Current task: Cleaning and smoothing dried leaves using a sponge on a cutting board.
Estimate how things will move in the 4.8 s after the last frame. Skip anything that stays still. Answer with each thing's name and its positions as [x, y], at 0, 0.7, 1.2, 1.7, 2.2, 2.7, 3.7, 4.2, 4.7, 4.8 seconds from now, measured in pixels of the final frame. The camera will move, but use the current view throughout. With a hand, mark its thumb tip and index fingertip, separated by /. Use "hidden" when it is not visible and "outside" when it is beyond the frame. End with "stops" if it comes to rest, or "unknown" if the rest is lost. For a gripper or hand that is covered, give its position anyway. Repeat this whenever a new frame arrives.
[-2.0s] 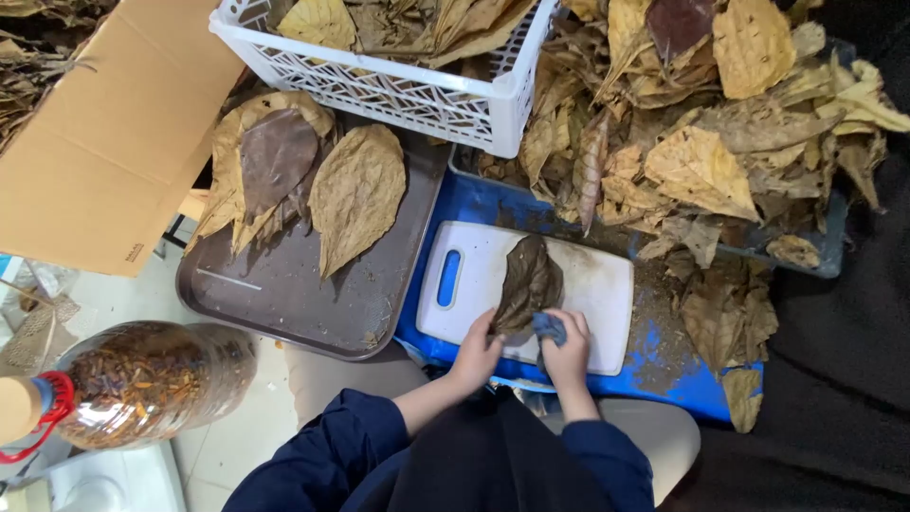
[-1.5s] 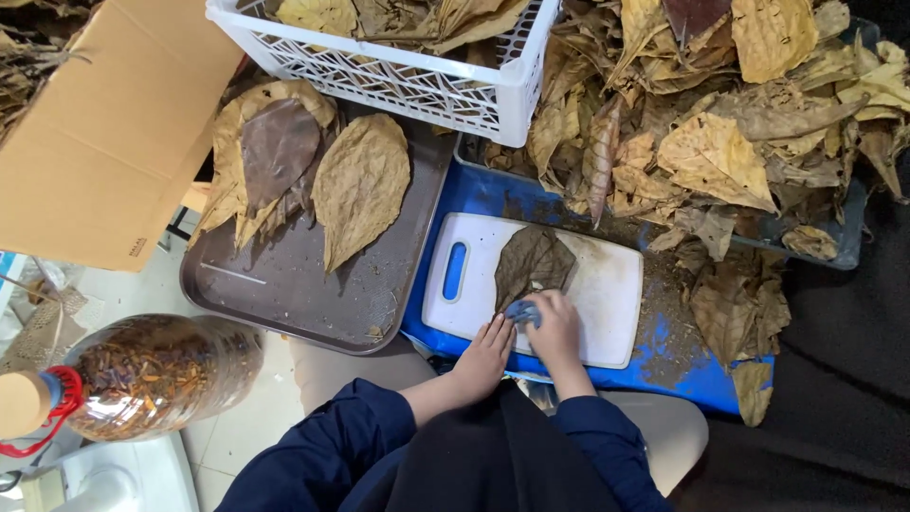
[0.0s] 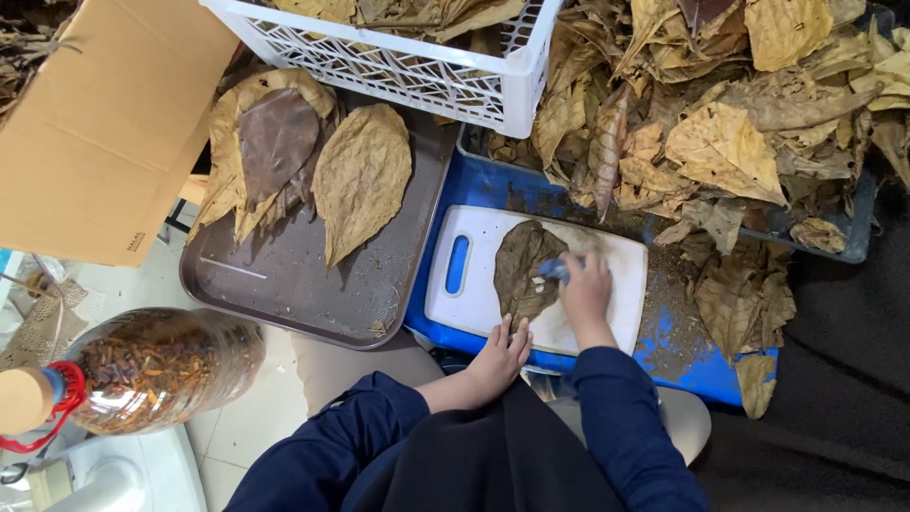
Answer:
blue sponge cloth: [553, 270] [565, 260] [495, 272] [503, 303] [508, 302] [501, 273] [495, 295] [513, 315] [507, 277] [518, 310]
dark olive-brown dried leaf: [529, 267] [527, 266] [537, 255] [536, 256] [533, 255] [538, 250] [533, 255] stops
right hand: [565, 281]/[562, 259] [568, 274]/[573, 252] [511, 270]/[503, 258] [518, 303]/[507, 288] [521, 304]/[512, 289] [509, 276]/[504, 260] [509, 294]/[504, 281] [527, 317]/[519, 304] [517, 284]/[512, 262] [529, 311]/[522, 295]

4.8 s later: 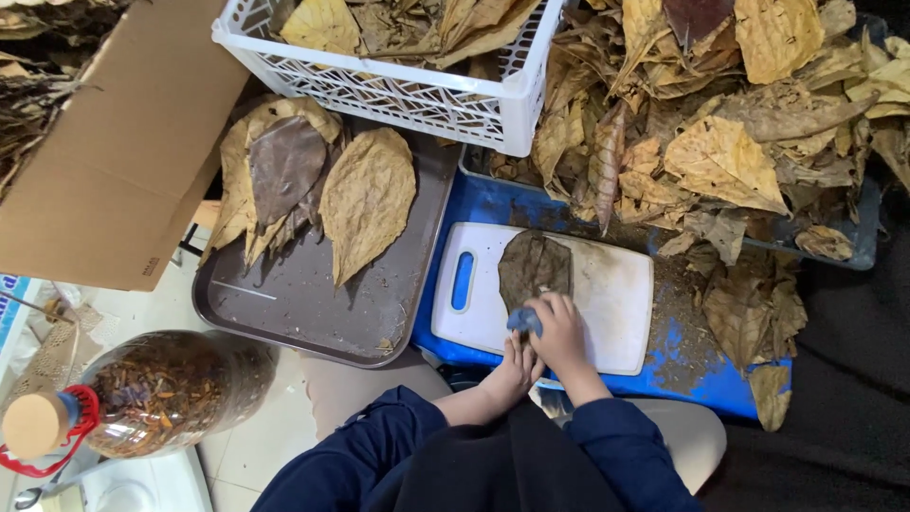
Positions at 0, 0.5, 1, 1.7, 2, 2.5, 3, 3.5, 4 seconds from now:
blue sponge cloth: [523, 321] [572, 277] [567, 273] [564, 274] [525, 332] [533, 321] [556, 286] [571, 275] [490, 275]
right hand: [534, 322]/[526, 307] [577, 292]/[578, 272] [574, 287]/[578, 267] [573, 283]/[571, 266] [539, 335]/[529, 316] [546, 329]/[535, 307] [564, 295]/[560, 276] [578, 285]/[581, 268] [507, 263]/[500, 261]

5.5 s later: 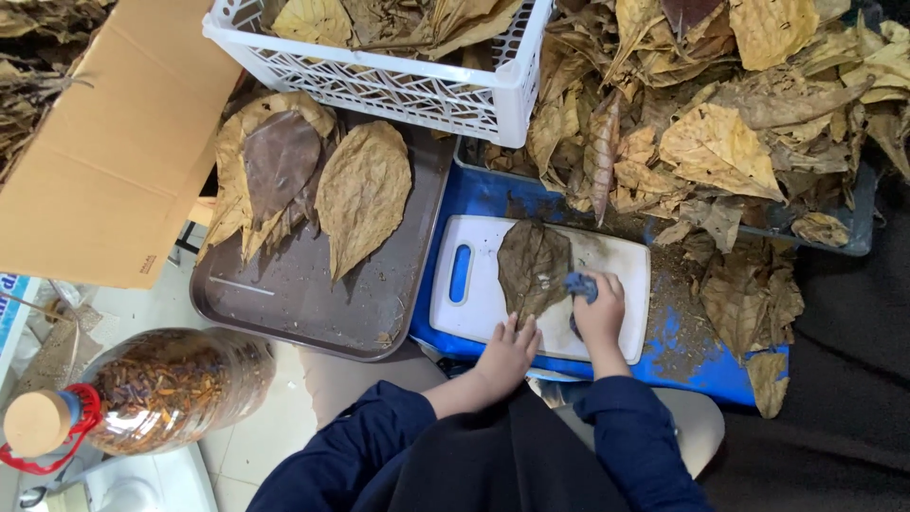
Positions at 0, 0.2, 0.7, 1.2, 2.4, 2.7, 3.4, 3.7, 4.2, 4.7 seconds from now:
blue sponge cloth: [580, 286] [573, 298] [572, 303] [570, 301] [576, 305] [576, 303] [528, 295] [529, 295] [522, 315] [529, 315]
dark olive-brown dried leaf: [533, 267] [530, 261] [519, 264] [347, 191] stops
small torn yellow-brown leaf: [636, 23] [636, 23] [636, 23] [636, 23] outside [673, 121] [536, 267] stops
left hand: [528, 358]/[538, 329] [517, 326]/[521, 301] [493, 288]/[476, 243] [318, 215]/[295, 179] outside [598, 178]/[585, 181] [514, 311]/[505, 296] [511, 323]/[514, 317] [506, 346]/[519, 323] [515, 352]/[517, 323]
right hand: [580, 296]/[583, 277] [583, 309]/[578, 288] [580, 313]/[575, 293] [581, 310]/[576, 293] [577, 313]/[586, 296] [575, 309]/[582, 294] [538, 305]/[533, 286] [536, 303]/[530, 286] [535, 322]/[526, 304] [540, 327]/[531, 301]

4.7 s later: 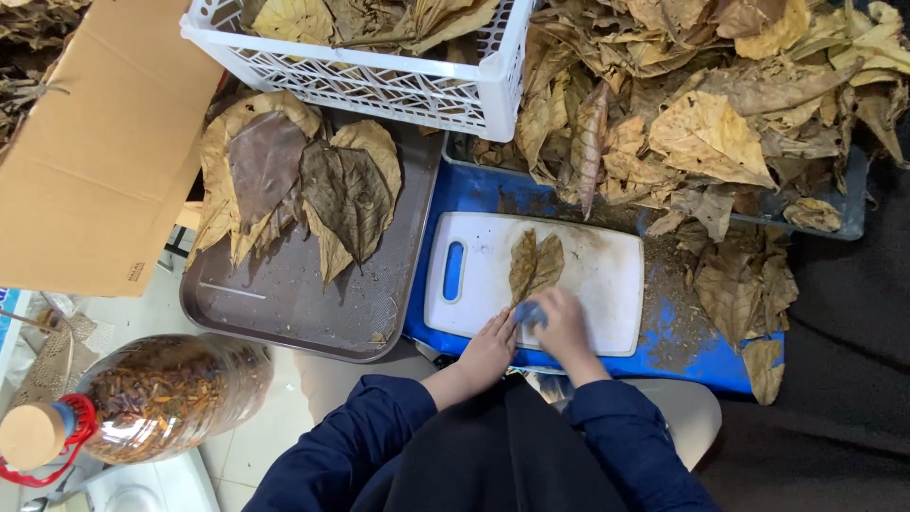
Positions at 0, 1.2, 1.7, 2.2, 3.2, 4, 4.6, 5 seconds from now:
blue sponge cloth: [528, 314] [520, 314] [523, 303] [501, 271] [502, 289] [590, 322] [515, 312] [527, 315]
small torn yellow-brown leaf: [535, 265] [533, 265] [534, 261] [528, 250] [528, 253] [532, 236] [514, 263] [521, 266]
left hand: [514, 352]/[516, 322] [508, 347]/[517, 322] [510, 348]/[516, 324] [512, 348]/[516, 321] [517, 344]/[520, 319] [506, 297]/[505, 294] [506, 340]/[505, 346] [507, 340]/[521, 308]
right hand: [539, 325]/[529, 300] [533, 325]/[526, 301] [536, 313]/[524, 290] [512, 277]/[507, 260] [513, 292]/[510, 275] [585, 317]/[588, 307] [524, 320]/[517, 291] [539, 326]/[527, 301]

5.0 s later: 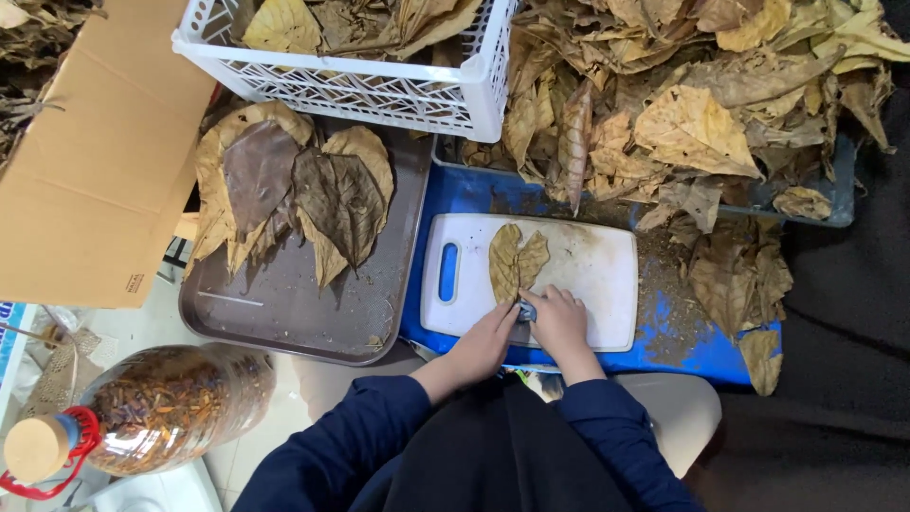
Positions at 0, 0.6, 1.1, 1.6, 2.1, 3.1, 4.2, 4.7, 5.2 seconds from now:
blue sponge cloth: [525, 310] [538, 296] [537, 267] [499, 312] [503, 302] [511, 290] [514, 311] [534, 293] [545, 269]
left hand: [505, 335]/[517, 304] [513, 351]/[509, 309] [511, 355]/[517, 312] [512, 347]/[511, 324] [508, 345]/[510, 317] [503, 343]/[515, 311] stops
right hand: [536, 321]/[523, 297] [546, 307]/[539, 284] [544, 277]/[542, 261] [506, 312]/[501, 294] [510, 306]/[508, 292] [523, 298]/[518, 277] [528, 312]/[515, 295] [541, 305]/[534, 282] [551, 281]/[549, 259]

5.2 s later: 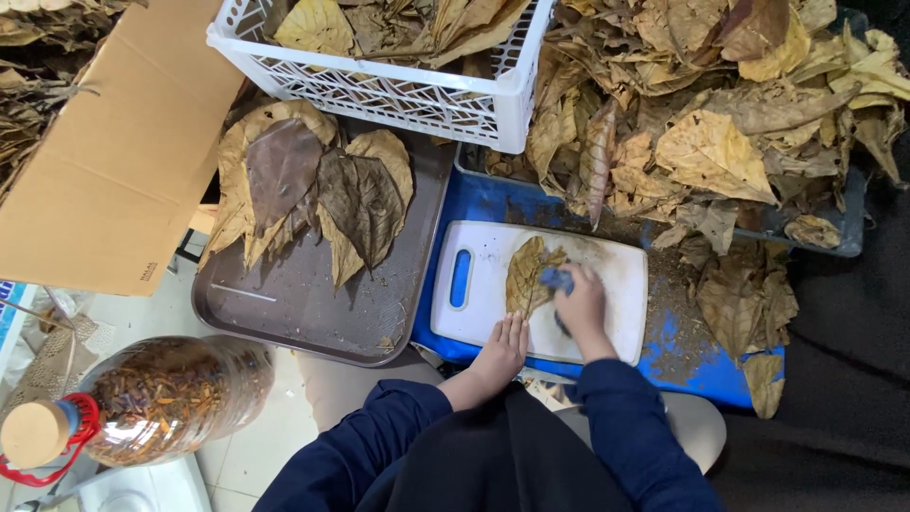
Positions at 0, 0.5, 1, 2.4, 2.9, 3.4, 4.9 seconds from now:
blue sponge cloth: [556, 280] [551, 271] [499, 279] [560, 329] [558, 324] [554, 322] [530, 325]
small torn yellow-brown leaf: [530, 273] [529, 273] [527, 262] [467, 258] [368, 191] [376, 201] [376, 201]
narrow curled pinkish-brown leaf: [599, 164] [599, 164] [599, 164] [599, 164] [599, 164] [599, 164] [541, 286]
left hand: [514, 348]/[526, 321] [514, 350]/[524, 321] [516, 352]/[526, 324] [421, 303]/[432, 283] [361, 236]/[363, 221] [567, 243]/[556, 243] [498, 338]/[506, 312]
right hand: [561, 293]/[560, 271] [558, 282]/[557, 264] [515, 276]/[508, 264] [566, 338]/[562, 318] [564, 333]/[562, 315] [554, 331]/[561, 312] [539, 334]/[533, 303]

